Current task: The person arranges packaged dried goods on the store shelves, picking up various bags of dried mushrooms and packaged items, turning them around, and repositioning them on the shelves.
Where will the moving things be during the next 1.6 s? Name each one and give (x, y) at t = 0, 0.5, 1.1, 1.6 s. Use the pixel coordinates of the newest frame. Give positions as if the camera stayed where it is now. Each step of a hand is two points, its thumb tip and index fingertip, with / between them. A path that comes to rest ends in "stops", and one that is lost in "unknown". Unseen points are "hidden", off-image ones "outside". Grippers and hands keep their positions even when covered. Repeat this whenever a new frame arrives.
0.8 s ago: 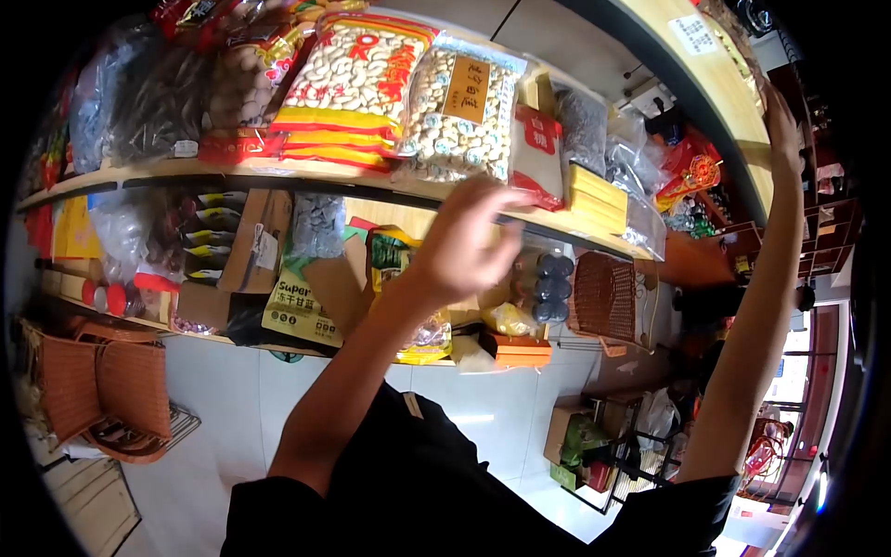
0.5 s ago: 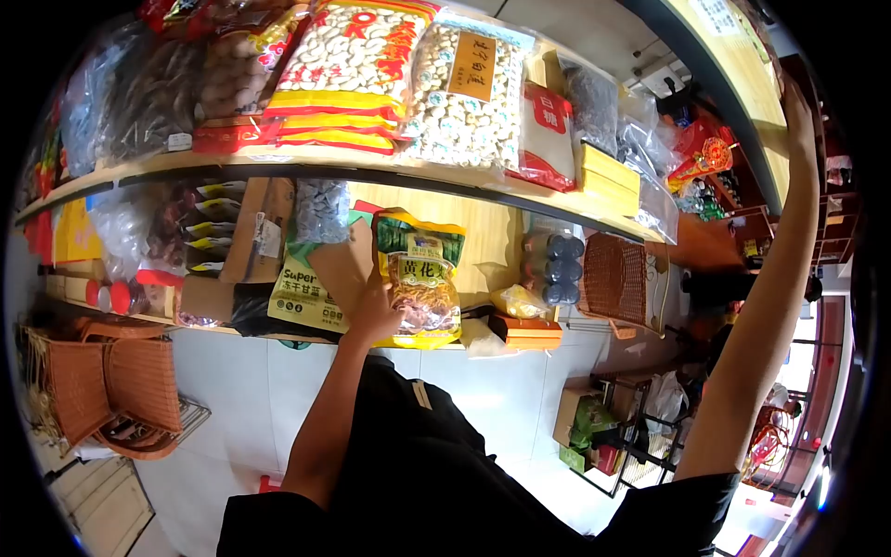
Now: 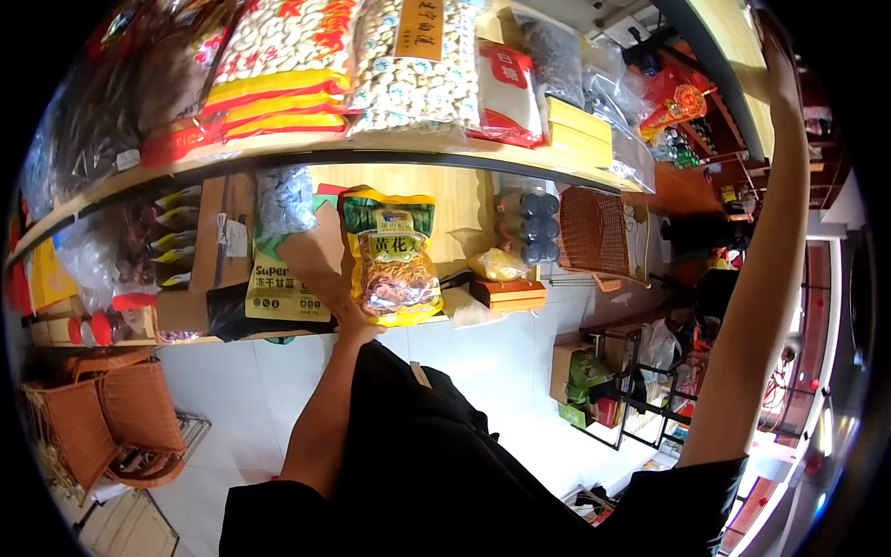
yellow and green bags of dried daylily: (393, 258) (379, 259) (368, 268) (351, 299)
left hand: (381, 326)/(347, 285) (373, 320)/(348, 299) (362, 310)/(348, 299) (339, 352)/(325, 336)
right hand: (745, 23)/(745, 18) (567, 213)/(569, 205) (412, 314)/(436, 283) (388, 348)/(385, 330)

